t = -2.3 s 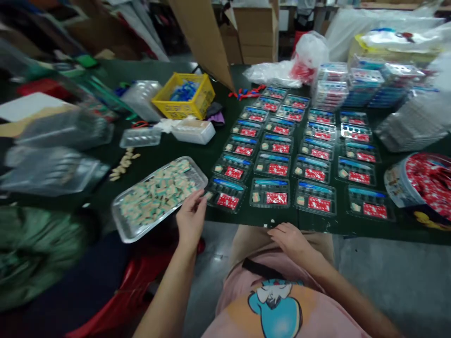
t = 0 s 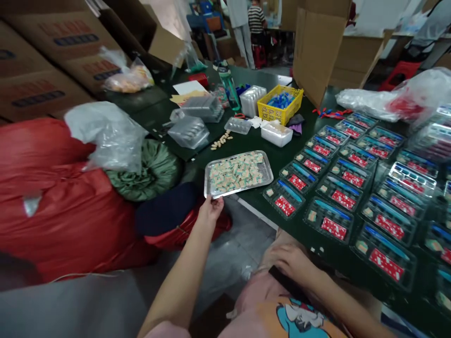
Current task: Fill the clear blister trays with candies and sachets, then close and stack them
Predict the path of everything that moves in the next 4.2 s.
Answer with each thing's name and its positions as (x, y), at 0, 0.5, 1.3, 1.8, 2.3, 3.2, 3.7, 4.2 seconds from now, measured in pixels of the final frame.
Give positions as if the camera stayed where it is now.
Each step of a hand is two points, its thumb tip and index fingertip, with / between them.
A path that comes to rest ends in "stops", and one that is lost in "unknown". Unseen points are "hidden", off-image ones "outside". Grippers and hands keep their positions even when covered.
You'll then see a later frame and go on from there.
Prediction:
stack of clear plastic lids: (276, 133) (276, 133) (274, 138) (285, 169) (276, 218) (272, 232) (276, 220) (259, 222)
left hand: (209, 196)/(214, 192) (193, 195)/(190, 192) (263, 135)/(267, 134) (266, 161)/(264, 156) (265, 210)/(268, 204) (268, 214)/(274, 212) (269, 205)/(275, 204) (263, 207)/(267, 210)
right hand: (277, 261)/(268, 255) (283, 144)/(287, 135) (277, 138)/(283, 136) (287, 176)/(297, 158) (293, 219)/(286, 207) (278, 230)/(284, 231) (281, 217)/(286, 221) (291, 201)/(294, 199)

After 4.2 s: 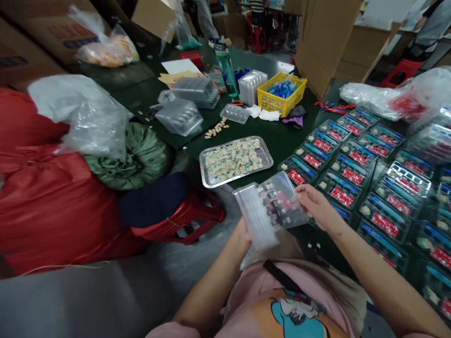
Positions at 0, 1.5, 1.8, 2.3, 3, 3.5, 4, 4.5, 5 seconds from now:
stack of clear plastic lids: (256, 218) (283, 129) stops
clear plastic blister lid: (283, 200) (316, 182) (303, 189) (301, 200) (303, 188) (278, 188) (278, 189) (286, 184) (279, 188)
right hand: (293, 198)/(294, 196) (330, 177)/(328, 173) (309, 183)/(309, 174) (298, 203)/(298, 179) (293, 196)/(300, 172) (272, 204)/(277, 181) (274, 203)/(277, 181) (281, 196)/(287, 175) (274, 203)/(280, 182)

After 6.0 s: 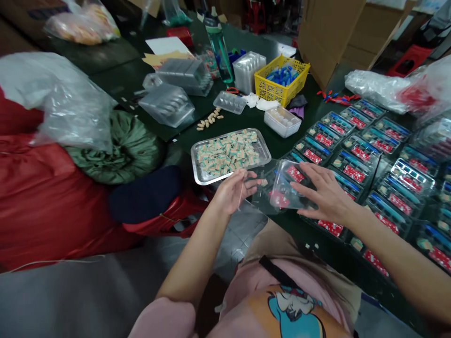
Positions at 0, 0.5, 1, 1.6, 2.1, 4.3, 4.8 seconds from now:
clear plastic blister lid: (290, 186) (285, 187) (290, 184) (272, 183) (283, 176) (273, 195) (272, 195)
left hand: (246, 173)/(245, 176) (256, 177)/(254, 182) (238, 182)/(241, 186) (266, 196)/(259, 200) (228, 190)/(244, 172) (271, 197)/(271, 195) (271, 198)/(271, 199)
right hand: (300, 208)/(288, 184) (289, 212)/(283, 183) (281, 196)/(290, 166) (265, 205)/(277, 172) (297, 181)/(300, 176) unknown

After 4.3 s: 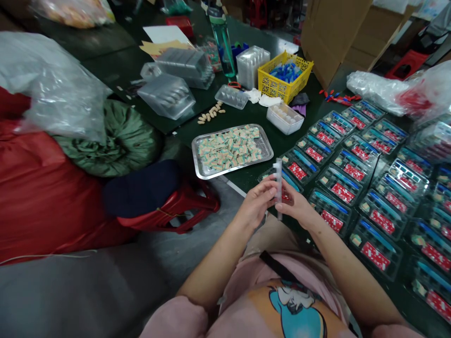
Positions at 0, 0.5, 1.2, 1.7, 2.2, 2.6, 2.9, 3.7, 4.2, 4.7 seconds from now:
clear plastic blister lid: (279, 189) (278, 189) (297, 175) (280, 186) stops
clear plastic blister lid: hidden hidden (265, 179) (241, 175) (251, 175) (277, 179) (278, 182) (311, 159) (295, 163) (294, 163)
left hand: (277, 191)/(276, 189) (277, 192)/(275, 194) (258, 182)/(257, 184) (226, 174)/(228, 178) (239, 172)/(240, 175) (275, 180)/(274, 182) (280, 182)/(277, 184) (256, 168)/(255, 170) (249, 166)/(248, 170) (257, 166)/(255, 169)

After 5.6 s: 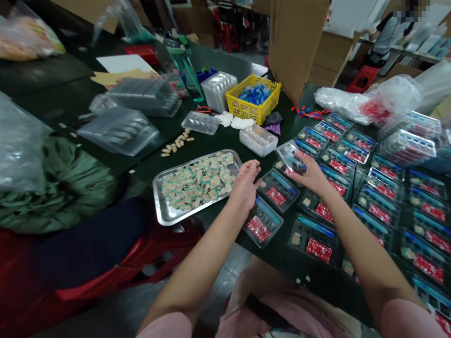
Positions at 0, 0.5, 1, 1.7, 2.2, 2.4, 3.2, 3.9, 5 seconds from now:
stack of clear plastic lids: (258, 140) (258, 140) (258, 139) (256, 132) (270, 158) (278, 171) (276, 182) (258, 174) (264, 169)
clear plastic blister lid: (291, 157) (295, 163) (299, 162) stops
left hand: (256, 163)/(255, 165) (249, 144)/(245, 145) (246, 142)/(246, 145) (253, 136)/(249, 137) (267, 159)/(262, 161) (277, 170)/(273, 166) (274, 183)/(271, 173) (246, 174)/(245, 168) (252, 168)/(252, 162)
right hand: (287, 176)/(293, 154) (287, 178)/(292, 163) (273, 148)/(279, 134) (266, 138)/(269, 124) (272, 177)/(278, 150) (278, 182)/(282, 158) (292, 182)/(283, 168) (301, 154)/(307, 140) (297, 157)/(301, 143)

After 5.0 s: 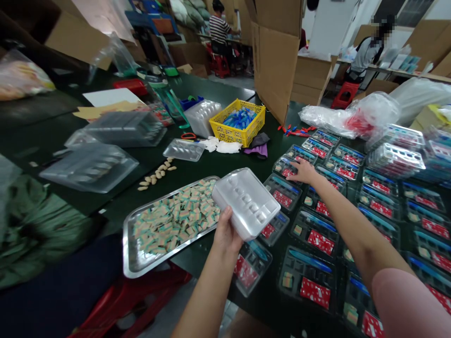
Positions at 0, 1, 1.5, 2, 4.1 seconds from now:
stack of clear plastic lids: (247, 202) (254, 224) outside (243, 299) (251, 250)
clear plastic blister lid: (290, 169) (290, 185) stops
clear plastic blister lid: hidden hidden hidden (301, 336) (292, 281)
left hand: (231, 204)/(233, 194) (221, 217)/(241, 210) unknown
right hand: (287, 178)/(290, 163) (262, 252)/(262, 195) outside outside/(298, 313) (298, 157)/(294, 156)

